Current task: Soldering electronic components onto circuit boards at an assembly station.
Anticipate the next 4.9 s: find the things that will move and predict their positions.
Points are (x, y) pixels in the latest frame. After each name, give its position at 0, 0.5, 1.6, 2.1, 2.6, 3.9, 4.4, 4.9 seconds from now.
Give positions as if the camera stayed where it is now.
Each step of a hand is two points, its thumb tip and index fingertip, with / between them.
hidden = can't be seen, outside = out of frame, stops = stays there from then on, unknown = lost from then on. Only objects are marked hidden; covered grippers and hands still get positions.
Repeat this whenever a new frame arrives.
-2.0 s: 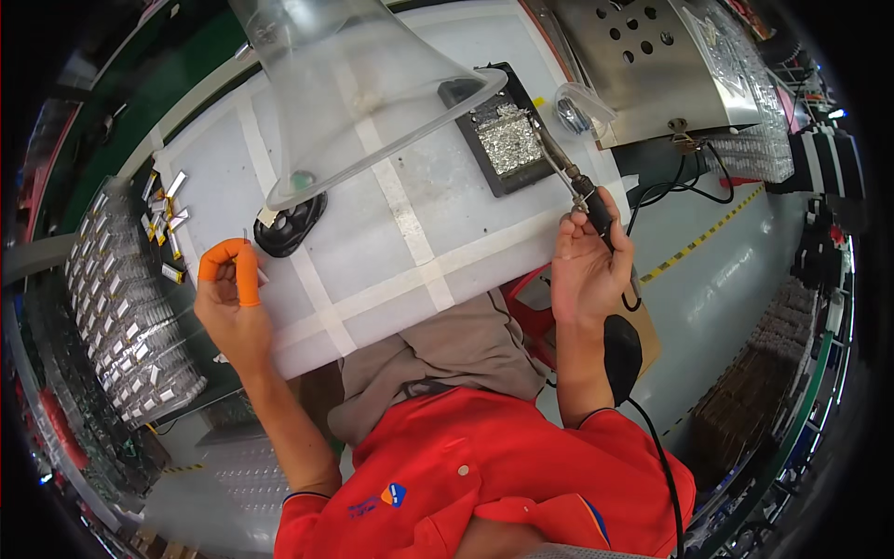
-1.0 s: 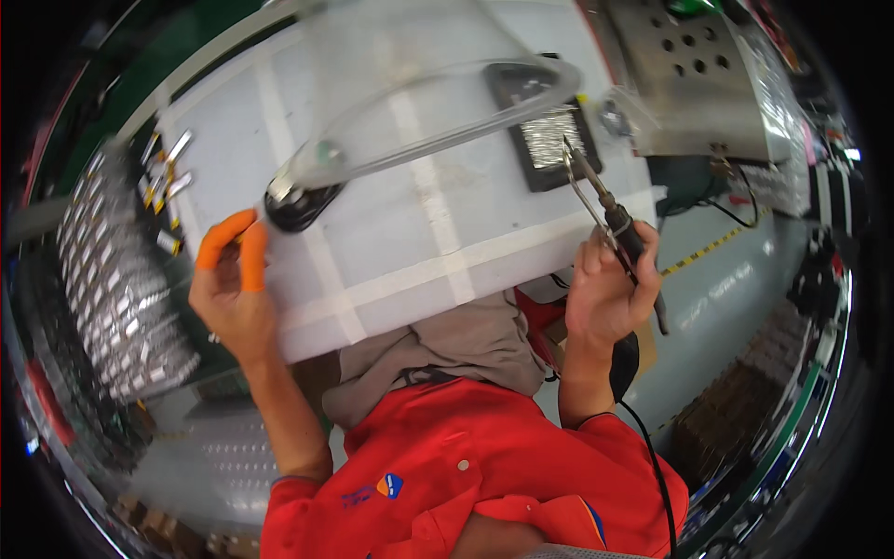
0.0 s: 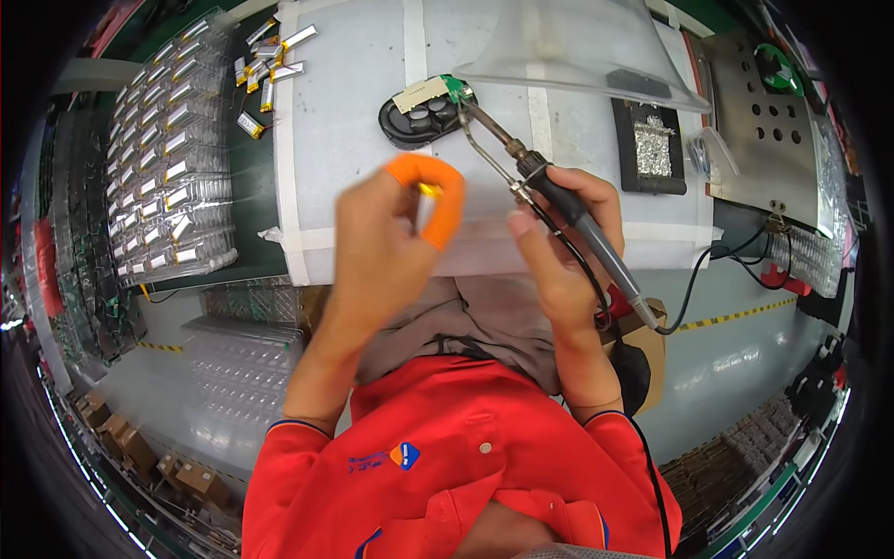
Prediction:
soldering iron: (559, 198) (592, 163) (588, 162) (588, 162) (584, 164) (630, 185) (708, 231) (723, 170)
black oval housing with green circuit board: (425, 113) (455, 124) (462, 129) (463, 128) (463, 128) hidden hidden hidden
small silver battery with yellow tape: (426, 205) (422, 111) (428, 115) (431, 117) (429, 116) hidden hidden hidden
left hand: (447, 191)/(444, 183) (440, 109)/(435, 99) (436, 122)/(438, 109) (435, 122)/(440, 112) (437, 119)/(441, 109) outside outside (403, 2)/outside
right hand: (519, 210)/(549, 170) (576, 141)/(594, 143) (577, 147)/(594, 143) (573, 157)/(586, 146) (570, 144)/(586, 140) (611, 159)/(626, 162) (707, 209)/(715, 213) (706, 145)/(707, 150)

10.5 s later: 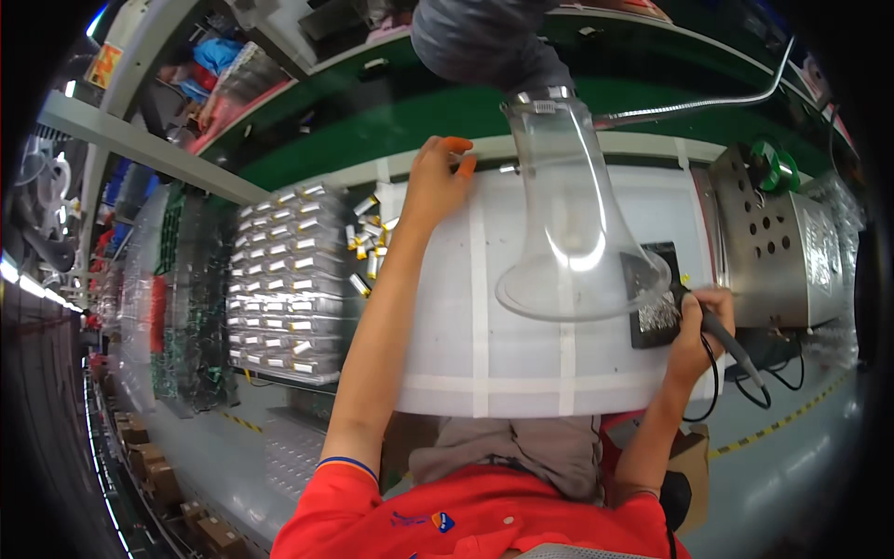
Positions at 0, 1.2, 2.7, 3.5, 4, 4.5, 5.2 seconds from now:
soldering iron: (701, 314) (707, 318) (697, 388) (692, 382) (625, 352) (627, 341) (562, 356)
black oval housing with green circuit board: hidden hidden (499, 328) (500, 328) (503, 317) (510, 314) (510, 314)
small silver battery with yellow tape: (359, 285) (359, 285) (359, 285) (359, 285) (359, 285) (391, 313) (453, 363)
left hand: (466, 156)/(463, 143) (430, 105)/(407, 81) (465, 324)/(483, 298) (474, 322)/(477, 295) (507, 341)/(492, 290) (368, 280)/(366, 257) (461, 360)/(468, 336)
right hand: (693, 291)/(696, 296) (694, 293)/(699, 298) (707, 382)/(706, 384) (704, 381)/(701, 380) (627, 353)/(639, 344) (630, 342)/(638, 336) (546, 368)/(563, 339)

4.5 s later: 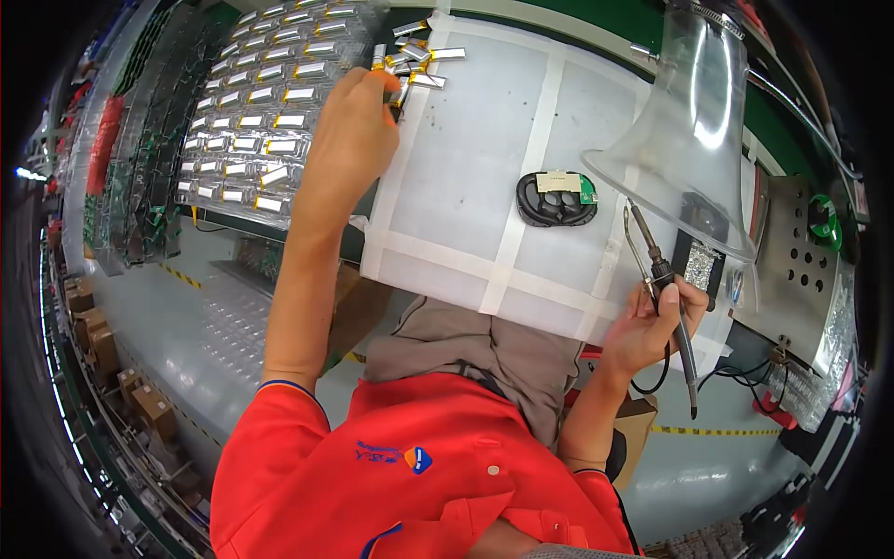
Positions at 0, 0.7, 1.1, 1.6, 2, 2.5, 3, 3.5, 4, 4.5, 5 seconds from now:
soldering iron: (666, 286) (614, 273) (616, 259) (656, 276) (657, 269) (651, 267) (656, 268) (653, 267) (660, 275) (670, 299) (663, 316)
black oval housing with green circuit board: (556, 198) (556, 198) (556, 198) (556, 198) (556, 198) (556, 198) (556, 198) (556, 198) (570, 205) (500, 27) hidden
small silver battery with yellow tape: (415, 152) (488, 237) (533, 254) (541, 177) (546, 184) (552, 185) (551, 186) (550, 186) (550, 187) hidden hidden
left hand: (385, 110)/(392, 83) (493, 236)/(515, 209) (545, 269)/(553, 252) (554, 185)/(561, 173) (559, 186)/(556, 178) (556, 188)/(550, 180) (562, 186)/(558, 178) (556, 186)/(566, 177) (552, 190)/(559, 182) (478, 3)/(472, 6) outside
right hand: (671, 288)/(678, 286) (591, 280)/(620, 255) (570, 269)/(612, 234) (643, 260)/(659, 254) (648, 250)/(661, 258) (643, 252)/(656, 252) (653, 253)/(665, 254) (646, 252)/(659, 253) (656, 263)/(667, 265) (665, 278)/(666, 283) (647, 284)/(655, 288)

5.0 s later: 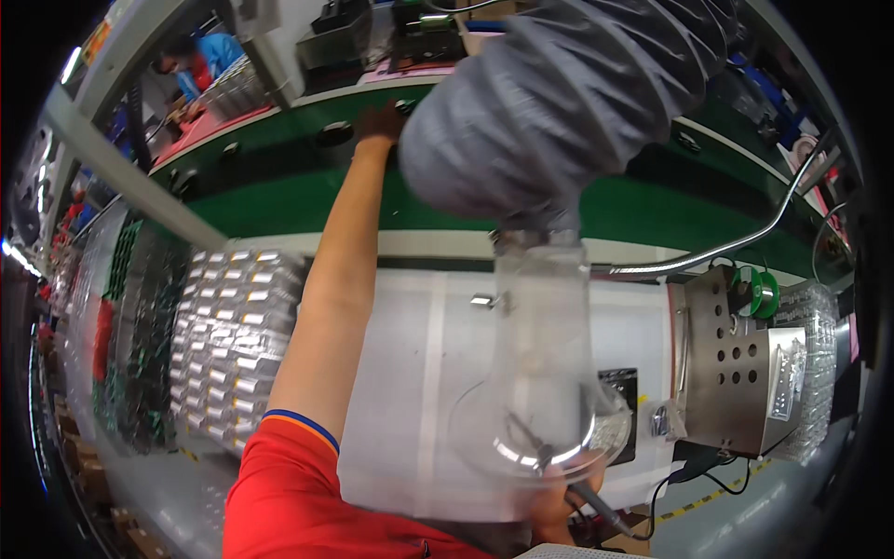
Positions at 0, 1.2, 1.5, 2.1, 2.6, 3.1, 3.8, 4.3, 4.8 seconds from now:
soldering iron: (576, 485) (584, 460) (580, 458) (580, 462) (528, 462) (530, 461) (563, 474) stops
small silver battery with yellow tape: hidden hidden hidden (365, 338) (436, 460) (460, 466) (459, 412) (464, 413) hidden
left hand: (407, 124)/(389, 111) (404, 390)/(394, 359) (345, 324)/(346, 297) (371, 342)/(372, 324) (451, 466)/(457, 443) (471, 481)/(473, 461) (456, 416)/(466, 400) (471, 419)/(466, 410) (474, 421)/(471, 413)
right hand: (552, 468)/(568, 462) (582, 453)/(593, 449) (578, 453)/(590, 449) (575, 459)/(588, 451) (497, 471)/(520, 449) (496, 471)/(522, 446) (552, 464)/(566, 460) stops

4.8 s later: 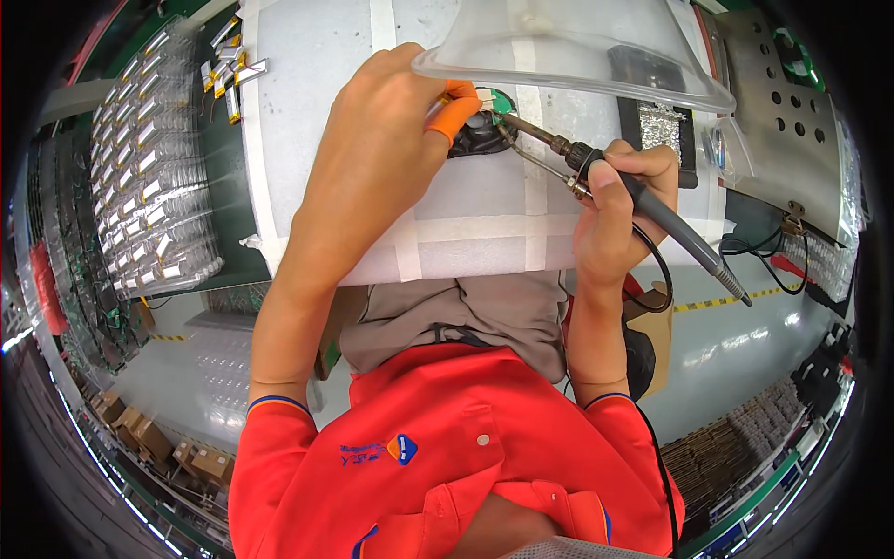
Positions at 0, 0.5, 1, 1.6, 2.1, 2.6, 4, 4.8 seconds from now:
soldering iron: (617, 182) (625, 187) (625, 197) (615, 188) (624, 193) (648, 201) (630, 207) (645, 173)
black oval housing with green circuit board: (476, 123) (476, 123) (476, 157) (477, 154) (478, 153) (299, 18) hidden hidden
left hand: (462, 109)/(454, 97) (463, 110)/(456, 98) (448, 133)/(445, 126) (451, 127)/(452, 123) (453, 125)/(456, 116) outside/(262, 19) outside (233, 102)/(221, 80)
right hand: (599, 157)/(621, 163) (611, 165)/(631, 167) (614, 181)/(627, 180) (594, 170)/(611, 170) (608, 183)/(625, 181) (643, 181)/(650, 185) (601, 188)/(624, 185) (643, 162)/(653, 161)

